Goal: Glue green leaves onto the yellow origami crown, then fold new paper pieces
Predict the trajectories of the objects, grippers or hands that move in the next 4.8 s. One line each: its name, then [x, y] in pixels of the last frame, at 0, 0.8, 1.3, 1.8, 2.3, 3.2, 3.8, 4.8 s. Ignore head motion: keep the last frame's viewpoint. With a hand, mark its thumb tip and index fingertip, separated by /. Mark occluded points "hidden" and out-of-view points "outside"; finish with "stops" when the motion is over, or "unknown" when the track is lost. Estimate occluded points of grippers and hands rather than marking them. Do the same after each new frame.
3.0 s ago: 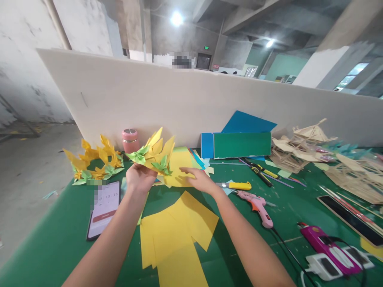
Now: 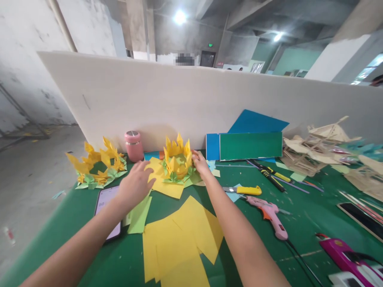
yellow paper sheet: [200, 227] [200, 227] [200, 227] [200, 227] [196, 222] [185, 222] [158, 208] [176, 211]
left hand: [155, 177]/[156, 175] [178, 175]/[192, 186] [201, 195]/[240, 203] [207, 253]/[211, 256] [190, 282]/[190, 237] [193, 217]/[191, 210] [153, 204]/[156, 194] [166, 201]/[174, 198]

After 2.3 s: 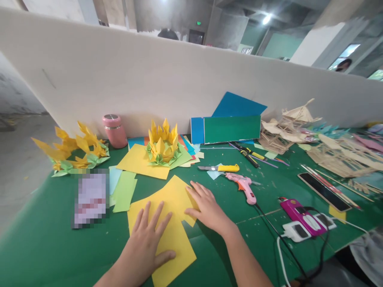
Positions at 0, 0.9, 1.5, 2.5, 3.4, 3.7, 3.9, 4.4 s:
yellow paper sheet: [178, 199] [166, 199] [141, 191] [159, 192] [158, 191] [159, 189] stops
left hand: [172, 248]/[172, 213] [172, 193]/[173, 189] [135, 187]/[138, 177] [148, 183]/[157, 180] [167, 208]/[172, 198] [166, 196]/[169, 191] [165, 195]/[168, 192] [166, 198]/[170, 196]
right hand: [187, 210]/[184, 188] [178, 209]/[175, 188] [178, 201]/[171, 203] [194, 190]/[187, 181] [176, 196]/[182, 204] [173, 200]/[176, 205] [173, 199]/[177, 195] [176, 194]/[181, 204]

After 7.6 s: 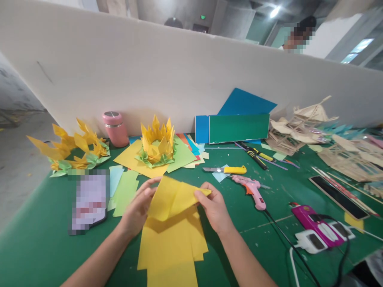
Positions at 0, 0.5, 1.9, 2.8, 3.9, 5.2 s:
yellow paper sheet: [175, 199] [180, 207] [187, 216] [188, 220] [191, 232] [182, 221]
left hand: [154, 188]/[162, 181] [177, 198]/[174, 201] [180, 208]/[185, 204] [183, 215]/[189, 204] [188, 227]/[196, 207] [178, 215]/[183, 188]
right hand: [194, 192]/[202, 198] [185, 202]/[182, 196] [188, 193]/[191, 201] [189, 193]/[190, 198] [195, 195]/[199, 200] [186, 198]/[191, 203]

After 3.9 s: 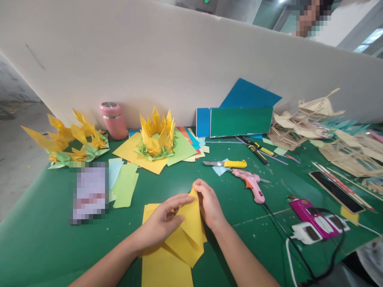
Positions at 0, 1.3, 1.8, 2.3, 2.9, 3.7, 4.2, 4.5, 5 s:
yellow paper sheet: [189, 223] [181, 213] [168, 196] [172, 188] [172, 211] stops
left hand: [186, 219]/[195, 200] [177, 207]/[182, 181] [159, 184]/[156, 162] unknown
right hand: [194, 188]/[198, 192] [185, 191]/[190, 196] [187, 193]/[193, 198] [179, 199]/[177, 182] [184, 208]/[168, 212] [184, 211]/[173, 217] [189, 206]/[176, 207] [192, 193]/[192, 173] [189, 203]/[181, 197]

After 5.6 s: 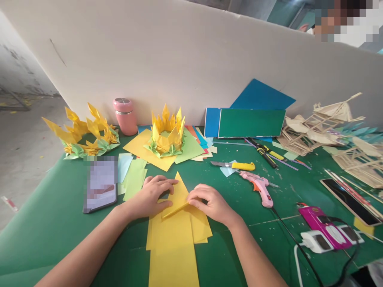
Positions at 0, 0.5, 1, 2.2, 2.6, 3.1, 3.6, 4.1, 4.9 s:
yellow paper sheet: [177, 199] [176, 200] [176, 197] [176, 197] [177, 197] [174, 197] [178, 189] [177, 197] [180, 191]
left hand: [169, 201]/[171, 198] [164, 203]/[174, 197] [171, 197]/[174, 192] [171, 196]/[179, 197] [170, 196]/[180, 196] [172, 196]/[180, 197] [170, 194]/[179, 199] [171, 196]/[179, 197] [176, 204]/[180, 191]
right hand: [187, 201]/[187, 206] [188, 198]/[188, 204] [183, 193]/[190, 196] [187, 194]/[190, 192] [192, 195]/[193, 198] [183, 202]/[186, 210] [166, 212]/[169, 220] [194, 196]/[195, 202] [225, 165]/[220, 171]

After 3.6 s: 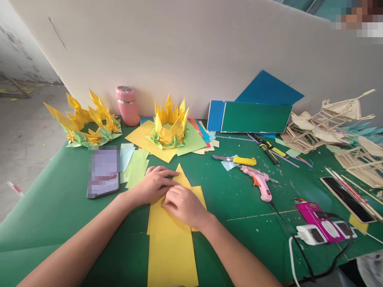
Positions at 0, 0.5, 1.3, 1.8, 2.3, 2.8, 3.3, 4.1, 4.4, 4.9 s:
yellow paper sheet: [179, 179] [178, 187] [180, 182] stops
yellow utility knife: [237, 159] [237, 159] [235, 158] [214, 165] [203, 170] [202, 170] [210, 179] [211, 182] stops
pink hot glue gun: [260, 179] [260, 179] [260, 179] [260, 179] [254, 173] [245, 163] stops
left hand: [171, 184]/[179, 189] [171, 186]/[179, 188] [176, 194]/[180, 182] [176, 194]/[180, 183] [175, 194]/[181, 178] [175, 194]/[181, 178] [175, 194]/[174, 187] [177, 195]/[178, 192] [177, 191]/[178, 191] [176, 189]/[178, 191]
right hand: [166, 201]/[169, 208] [194, 188]/[195, 193] [226, 159]/[221, 164] [198, 160]/[196, 165] [238, 174]/[241, 170] [218, 167]/[213, 162] [215, 182]/[206, 173] [207, 185]/[197, 179] [208, 183]/[196, 179] [209, 186]/[197, 183]

